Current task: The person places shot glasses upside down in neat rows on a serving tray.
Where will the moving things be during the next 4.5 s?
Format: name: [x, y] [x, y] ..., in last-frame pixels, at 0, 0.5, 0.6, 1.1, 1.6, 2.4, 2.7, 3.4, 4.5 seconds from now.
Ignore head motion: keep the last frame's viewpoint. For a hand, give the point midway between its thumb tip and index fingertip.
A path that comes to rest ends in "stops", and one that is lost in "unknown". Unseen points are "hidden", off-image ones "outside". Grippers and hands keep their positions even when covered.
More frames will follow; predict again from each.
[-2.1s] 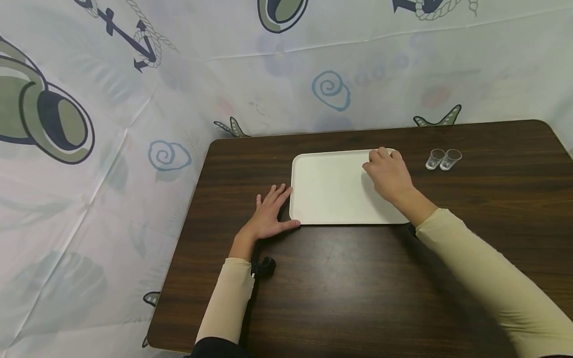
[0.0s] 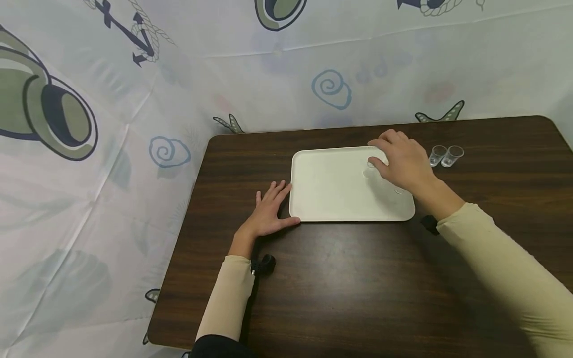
clear shot glass: [452, 156] [452, 156] [452, 156] [452, 156] [453, 142] [453, 143] [452, 144] [453, 146] [478, 131]
right hand: [363, 152] [412, 124] [422, 123] [447, 127] [444, 137] [441, 147] [441, 147] [442, 149] [465, 133]

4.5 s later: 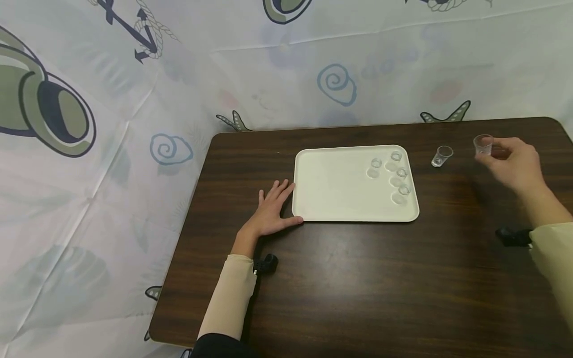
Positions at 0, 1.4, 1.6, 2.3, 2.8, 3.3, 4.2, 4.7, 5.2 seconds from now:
clear shot glass: [483, 146] [390, 170] [385, 171] hidden hidden hidden [382, 183] stops
right hand: [471, 147] [388, 167] [384, 171] [379, 182] [378, 183] [375, 182] [388, 150] [424, 137] [433, 145]

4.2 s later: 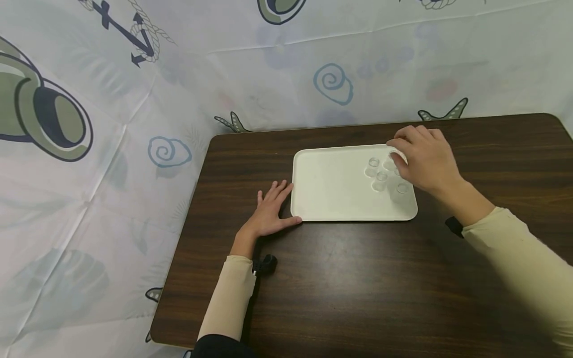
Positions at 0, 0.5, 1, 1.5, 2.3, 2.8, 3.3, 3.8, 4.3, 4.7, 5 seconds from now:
clear shot glass: [440, 153] [440, 153] [440, 153] [439, 155] [439, 156] [448, 155] [460, 146] [429, 146] [389, 178] hidden hidden
right hand: [385, 148] [421, 135] [430, 142] [430, 152] [428, 156] [437, 155] [449, 146] [418, 148] [383, 176] [381, 188] [378, 193]

